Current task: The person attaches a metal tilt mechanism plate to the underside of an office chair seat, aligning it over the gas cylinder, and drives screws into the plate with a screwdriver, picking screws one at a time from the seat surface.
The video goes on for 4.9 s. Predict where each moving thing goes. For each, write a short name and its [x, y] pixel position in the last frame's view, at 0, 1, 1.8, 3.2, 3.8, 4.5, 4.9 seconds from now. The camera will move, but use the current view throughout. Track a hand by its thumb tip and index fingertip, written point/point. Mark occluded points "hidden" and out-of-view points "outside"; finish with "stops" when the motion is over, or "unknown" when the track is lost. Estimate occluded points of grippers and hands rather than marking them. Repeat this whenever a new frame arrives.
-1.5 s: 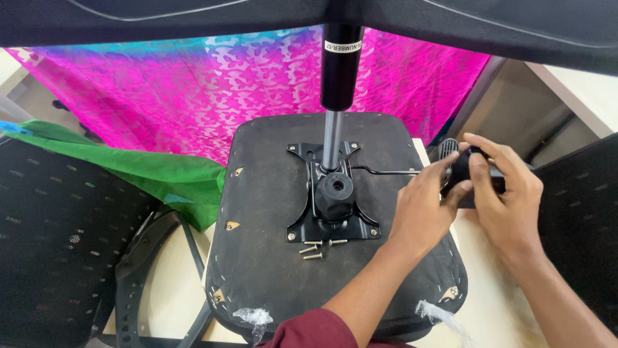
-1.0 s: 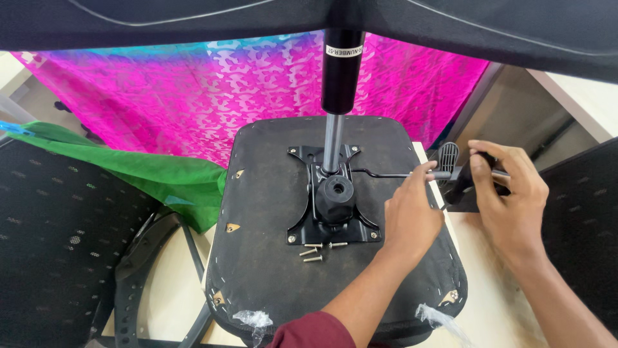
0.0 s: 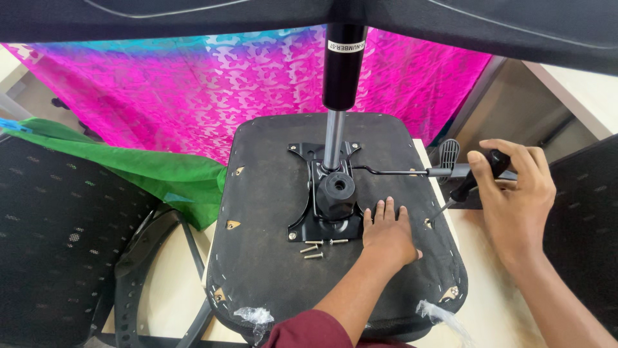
black-handled screwdriver: [465, 186] [464, 183] [459, 178] [331, 179] [330, 177] stops
silver screw: [339, 242] [339, 242] [339, 242] [339, 241] [377, 201] [423, 154] [414, 160]
left hand: [420, 256]/[401, 205] [422, 257]/[403, 206] [421, 257]/[403, 205] [338, 181]/[334, 164] [336, 180]/[332, 164] stops
right hand: [475, 155]/[482, 143] [492, 158]/[494, 135] [468, 148]/[481, 138] [346, 246]/[343, 234] [336, 256]/[338, 246] [419, 154]/[429, 150] [417, 165]/[417, 162]

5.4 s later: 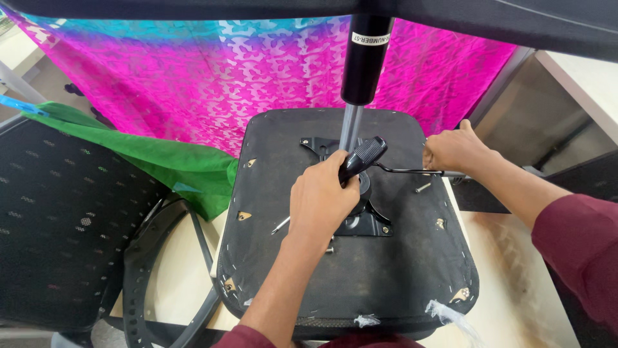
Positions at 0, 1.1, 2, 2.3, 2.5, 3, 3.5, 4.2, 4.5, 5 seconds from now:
silver screw: [423, 188] hidden [398, 207] [412, 177] [434, 147] [429, 157] [429, 159] [429, 161] [429, 162] [428, 168]
right hand: [431, 170]/[431, 165] [444, 195]/[447, 190] [401, 212]/[403, 204] [415, 179]/[414, 170] [432, 151]/[437, 142] [431, 169]/[432, 162] [425, 171]/[439, 165] [423, 170]/[436, 166] [419, 171]/[433, 159] [412, 144]/[427, 145]

